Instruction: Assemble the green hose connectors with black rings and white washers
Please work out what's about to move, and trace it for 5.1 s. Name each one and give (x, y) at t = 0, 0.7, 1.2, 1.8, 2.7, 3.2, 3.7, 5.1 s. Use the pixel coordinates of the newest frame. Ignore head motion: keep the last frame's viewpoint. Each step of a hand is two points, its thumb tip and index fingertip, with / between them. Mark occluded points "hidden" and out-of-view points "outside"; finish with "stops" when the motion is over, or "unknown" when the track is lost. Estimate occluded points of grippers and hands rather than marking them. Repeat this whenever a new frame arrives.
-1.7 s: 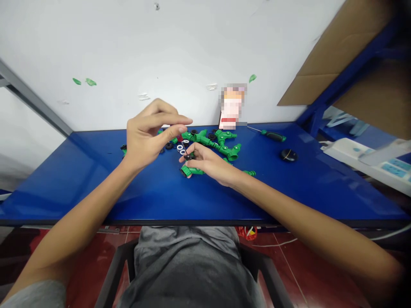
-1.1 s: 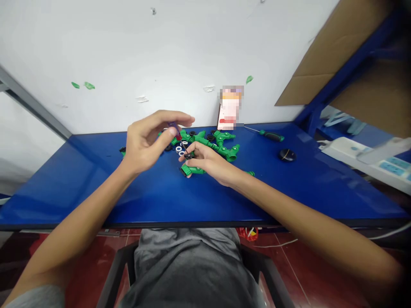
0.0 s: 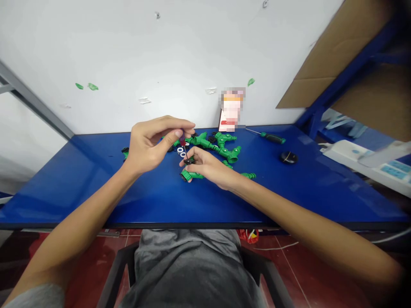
left hand: (188, 134)/(196, 126) (190, 137)/(192, 128) (190, 139)/(192, 134) (188, 137)/(193, 121) (192, 136)/(199, 126) (190, 137)/(197, 132) (192, 140)/(192, 125) (190, 139)/(197, 130)

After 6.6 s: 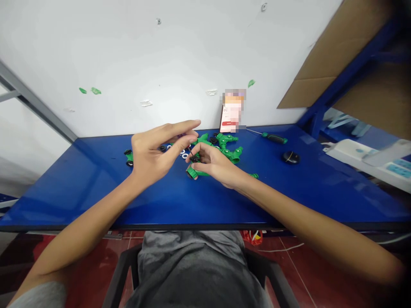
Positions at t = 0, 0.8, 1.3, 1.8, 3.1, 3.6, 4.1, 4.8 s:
green hose connector: (197, 170) (196, 172) (196, 167) (201, 152) (197, 158) (184, 173) stops
small red and blue screwdriver: (189, 143) (187, 146) (176, 137) (178, 155) hidden hidden hidden (171, 160)
left hand: (191, 137)/(199, 125) (193, 141)/(202, 130) (172, 125)/(184, 120) (180, 158)/(180, 156) (196, 152)/(190, 147) (188, 167)/(181, 167) (185, 170)/(179, 164) (165, 143)/(165, 147)
right hand: (189, 169)/(193, 157) (189, 171)/(191, 158) (190, 165)/(192, 154) (200, 151)/(197, 141) (192, 152)/(194, 141) (204, 153)/(198, 154) (211, 165)/(208, 169) (209, 160)/(211, 159)

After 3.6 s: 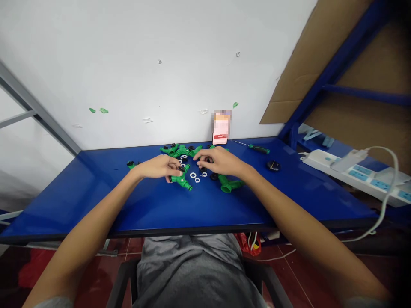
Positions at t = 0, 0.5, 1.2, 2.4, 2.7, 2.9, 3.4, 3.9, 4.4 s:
small black valve knob: hidden hidden (165, 153) (183, 152) (185, 155) (183, 154) (184, 156) (183, 154) (186, 157)
left hand: (184, 175)/(178, 175) (182, 179)/(177, 173) (164, 154)/(164, 158) (181, 156)/(180, 150) (184, 159)/(183, 152) (182, 157)/(183, 151) (182, 156)/(184, 153) (183, 158)/(184, 153) (183, 156)/(189, 156)
right hand: (199, 163)/(194, 164) (205, 174)/(203, 177) (203, 169)/(205, 169) (191, 157)/(192, 158) (191, 159)/(192, 159) (193, 161)/(191, 162) (196, 169)/(195, 170) (193, 163)/(192, 164) (185, 161)/(186, 159)

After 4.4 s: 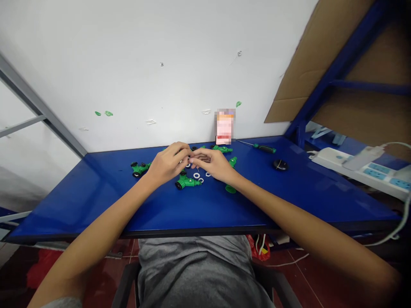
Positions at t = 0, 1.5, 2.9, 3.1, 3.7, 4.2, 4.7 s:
small black valve knob: (189, 157) (188, 160) (189, 157) (190, 164) (190, 168) (189, 172) (185, 177)
left hand: (186, 156)/(192, 157) (188, 158)/(185, 140) (188, 161)/(186, 155) (192, 168)/(191, 163) (190, 173)/(193, 166) (188, 175)/(191, 174) (183, 178)/(184, 180)
right hand: (188, 161)/(189, 160) (188, 164)/(185, 160) (200, 162)/(202, 163) (202, 165)/(203, 168) (198, 169)/(204, 175) (196, 184)/(195, 185) (190, 182)/(191, 184)

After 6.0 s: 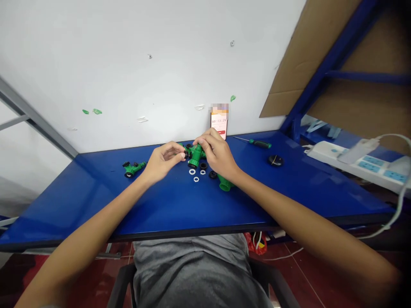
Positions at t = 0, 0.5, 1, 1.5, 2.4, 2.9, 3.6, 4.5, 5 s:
green hose connector: (196, 155) (202, 156) (202, 159) (202, 159) (202, 161) (202, 162) (202, 165) (203, 162) (203, 165)
small black valve knob: (186, 154) (194, 155) (195, 157) (195, 159) stops
left hand: (188, 154)/(183, 154) (194, 157)/(190, 157) (194, 159)/(191, 159) (196, 161)/(193, 160) (199, 160)/(192, 161) (195, 157)/(191, 162) (197, 161)/(192, 177) (197, 160)/(190, 174) (199, 163)/(191, 177)
right hand: (200, 138)/(194, 146) (204, 132)/(197, 143) (201, 134)/(195, 149) (201, 139)/(196, 151) (204, 138)/(199, 153) (203, 136)/(198, 149) (203, 137)/(198, 151) (205, 135)/(200, 149) (203, 140)/(198, 153)

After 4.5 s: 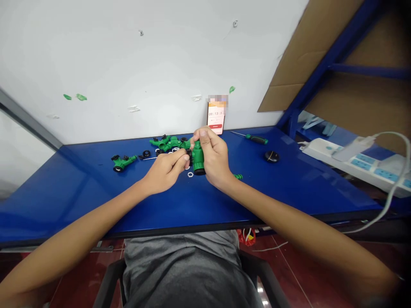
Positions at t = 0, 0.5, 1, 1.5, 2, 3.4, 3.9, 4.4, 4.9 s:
green hose connector: (198, 157) (197, 161) (196, 158) (200, 154) (202, 157) (202, 157) (204, 157) (205, 157) (207, 155)
left hand: (191, 155)/(183, 170) (193, 159)/(185, 173) (189, 156)/(188, 159) (193, 155)/(193, 154) (193, 159)/(191, 154) (190, 159)/(189, 158) (193, 154)/(187, 154) stops
right hand: (200, 128)/(194, 143) (199, 133)/(193, 148) (197, 130)/(192, 146) (205, 124)/(198, 141) (206, 122)/(200, 141) (205, 123)/(198, 141) (209, 122)/(201, 143) (216, 118)/(203, 141) (210, 110)/(206, 133)

